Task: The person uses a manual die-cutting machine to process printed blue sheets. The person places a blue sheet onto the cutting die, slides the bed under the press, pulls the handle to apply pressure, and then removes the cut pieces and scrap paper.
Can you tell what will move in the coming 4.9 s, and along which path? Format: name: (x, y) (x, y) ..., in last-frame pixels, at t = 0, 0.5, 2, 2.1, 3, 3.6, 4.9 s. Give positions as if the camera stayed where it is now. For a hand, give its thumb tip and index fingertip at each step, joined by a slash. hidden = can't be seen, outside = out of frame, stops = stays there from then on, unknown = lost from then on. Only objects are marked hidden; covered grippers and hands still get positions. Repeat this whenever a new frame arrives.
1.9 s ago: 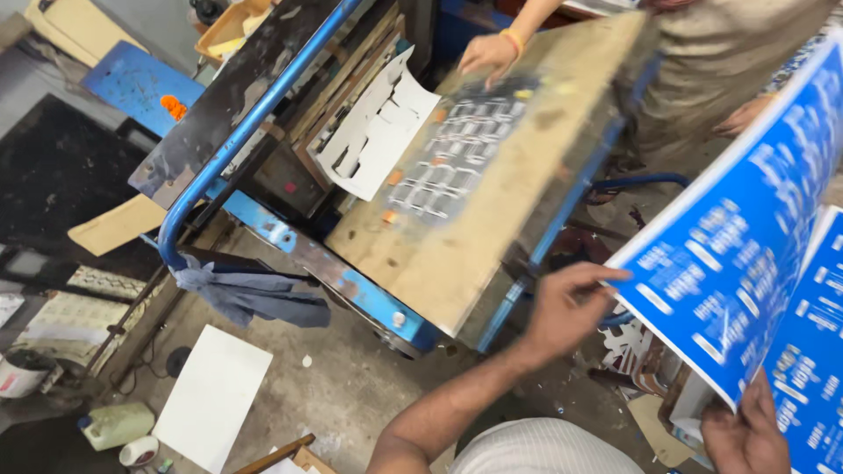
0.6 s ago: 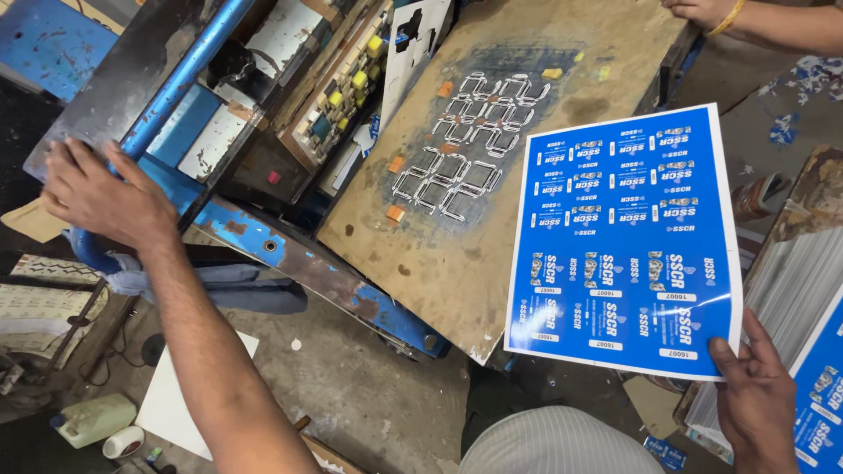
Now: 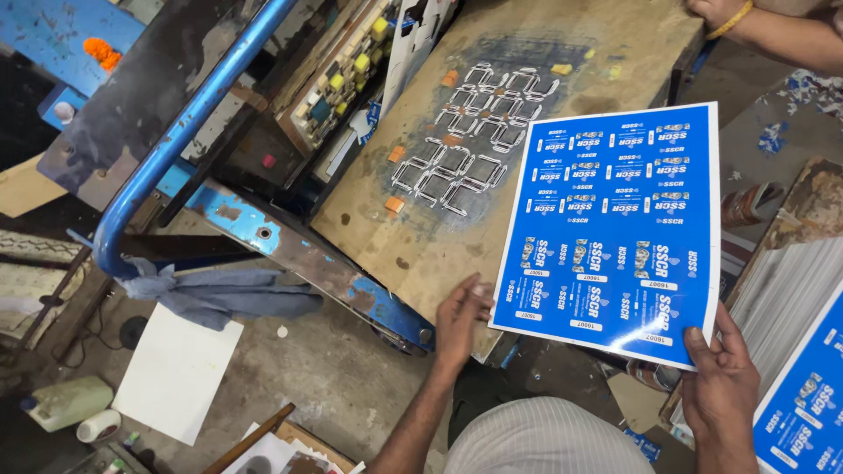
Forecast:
blue printed sheet: (609, 230) (613, 238) (500, 136) (495, 140) (486, 143) (476, 116) (476, 116)
left hand: (478, 292)/(479, 277) (495, 310)/(485, 287) (414, 191)/(415, 179) (408, 194)/(409, 184) (393, 195)/(396, 187) (355, 228)/(355, 216) (428, 422)/(425, 425)
right hand: (691, 333)/(708, 306) (687, 341)/(706, 315) (519, 223)/(531, 207) (517, 221)/(529, 203) (642, 295)/(655, 281) (654, 283)/(676, 271) (632, 240)/(666, 238)

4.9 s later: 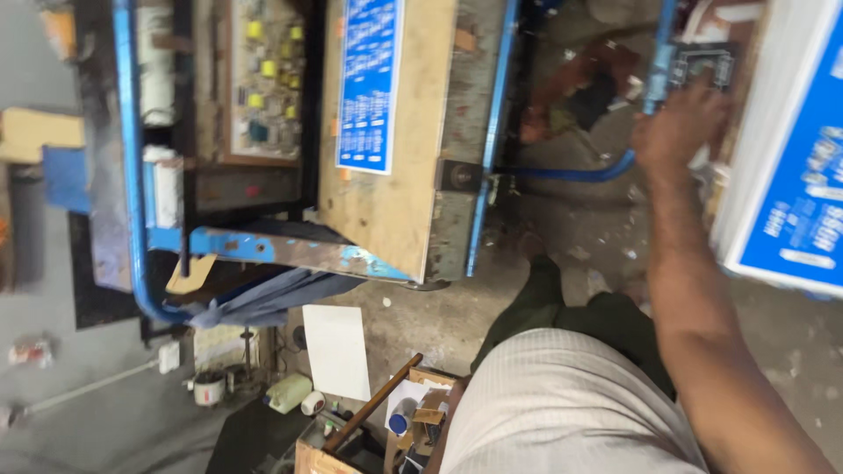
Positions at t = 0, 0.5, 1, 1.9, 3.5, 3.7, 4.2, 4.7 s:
blue printed sheet: (801, 198) (801, 198) (801, 198) outside hidden hidden hidden (390, 13)
blue printed sheet: hidden hidden hidden outside outside outside outside (537, 73)
left hand: (471, 381)/(471, 382) (461, 360)/(466, 360) (587, 263)/(583, 239) (672, 237)/(673, 174) (635, 219)/(629, 188) (743, 275)/(721, 227) (784, 239)/(796, 178) (454, 185)/(446, 167)
right hand: (638, 119)/(682, 97) (632, 128)/(685, 89) outside outside outside outside outside (582, 178)/(603, 148)

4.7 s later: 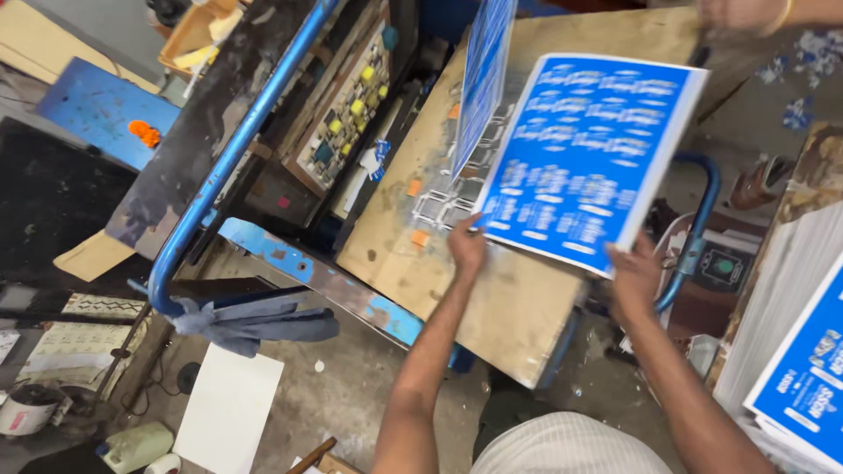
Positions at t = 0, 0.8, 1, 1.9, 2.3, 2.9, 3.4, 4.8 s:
blue printed sheet: (586, 158) (411, 101) (411, 101) (411, 101) (411, 101) hidden hidden hidden
blue printed sheet: (806, 369) (806, 369) (806, 369) outside (697, 178) (489, 184) hidden (448, 165)
blue printed sheet: hidden hidden hidden outside outside outside outside (692, 175)
left hand: (481, 229)/(480, 212) (321, 176)/(318, 168) (400, 178)/(403, 171) (753, 313)/(761, 285) (556, 251)/(561, 227) (411, 239)/(409, 235) (307, 211)/(307, 197) (548, 246)/(540, 217)
right hand: (608, 249)/(627, 231) (577, 311)/(548, 300) (701, 319)/(707, 296) outside (744, 317)/(750, 293) (501, 239)/(513, 228) (680, 318)/(717, 295) (715, 304)/(729, 281)

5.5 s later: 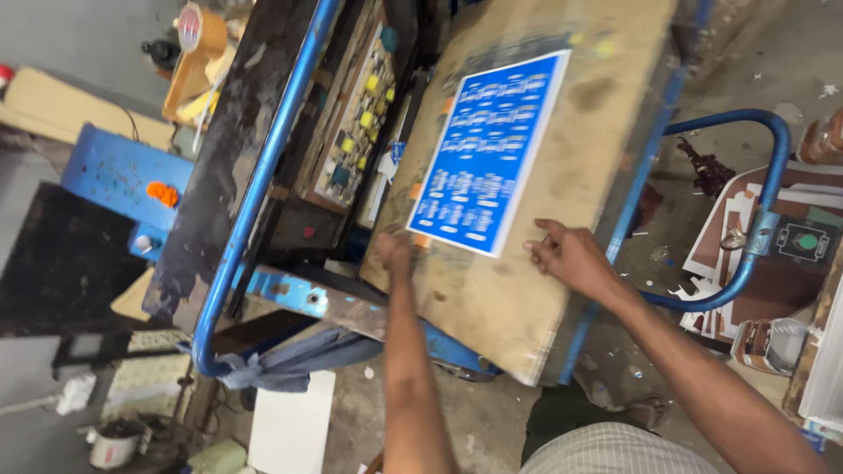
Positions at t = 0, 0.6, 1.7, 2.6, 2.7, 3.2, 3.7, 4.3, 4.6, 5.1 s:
blue printed sheet: outside outside (840, 179) (482, 176) stops
blue printed sheet: hidden hidden outside outside outside outside outside (625, 127) (529, 171) outside
left hand: (394, 227)/(388, 219) (626, 286)/(627, 261) (627, 280)/(627, 252) (358, 224)/(356, 214) (328, 237)/(326, 223) (720, 322)/(699, 296) outside (517, 245)/(512, 226) (449, 250)/(447, 238) (347, 240)/(343, 232)
right hand: (531, 251)/(534, 229) outside outside (556, 275)/(549, 245) (626, 302)/(623, 264) outside outside (682, 270)/(701, 239) (564, 261)/(582, 232) (605, 295)/(600, 256)

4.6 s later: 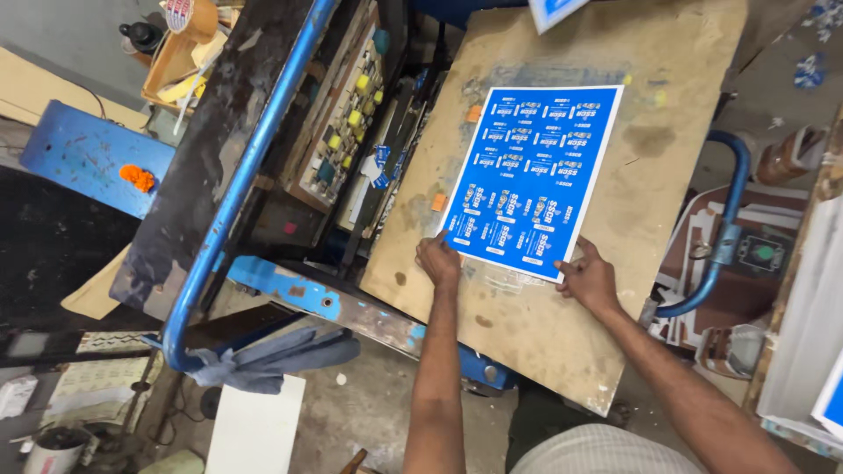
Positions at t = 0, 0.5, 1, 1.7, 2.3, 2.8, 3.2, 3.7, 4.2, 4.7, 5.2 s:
blue printed sheet: (533, 178) outside outside outside outside outside outside outside outside hidden hidden
blue printed sheet: (831, 402) (831, 402) (831, 402) outside (576, 178) (561, 129) stops
blue printed sheet: hidden hidden hidden hidden outside outside outside outside outside (595, 180) outside
left hand: (446, 244)/(446, 233) (349, 214)/(347, 206) (689, 331)/(676, 302) outside (476, 240)/(475, 223) (407, 218)/(405, 209) (443, 234)/(443, 224) (742, 329)/(732, 298) (817, 351)/(818, 304) (484, 242)/(483, 227) (419, 236)/(416, 226)
right hand: (557, 263)/(578, 237) (593, 288)/(592, 252) outside outside (601, 243)/(623, 224) (541, 252)/(540, 235) (818, 379)/outside outside outside (611, 258)/(631, 235) (540, 265)/(550, 245)

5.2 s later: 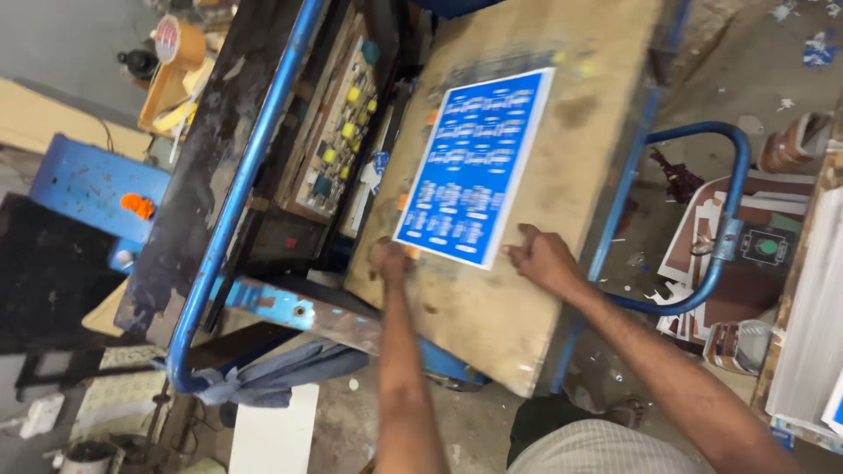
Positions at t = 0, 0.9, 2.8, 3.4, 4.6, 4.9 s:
blue printed sheet: outside outside hidden hidden (535, 27) hidden
blue printed sheet: hidden outside outside outside (543, 193) (531, 183)
left hand: (394, 237)/(391, 227) (755, 353)/(750, 316) unknown
right hand: (507, 253)/(516, 232) outside (752, 344)/(785, 314) outside (572, 264)/(586, 244) (549, 269)/(554, 252)

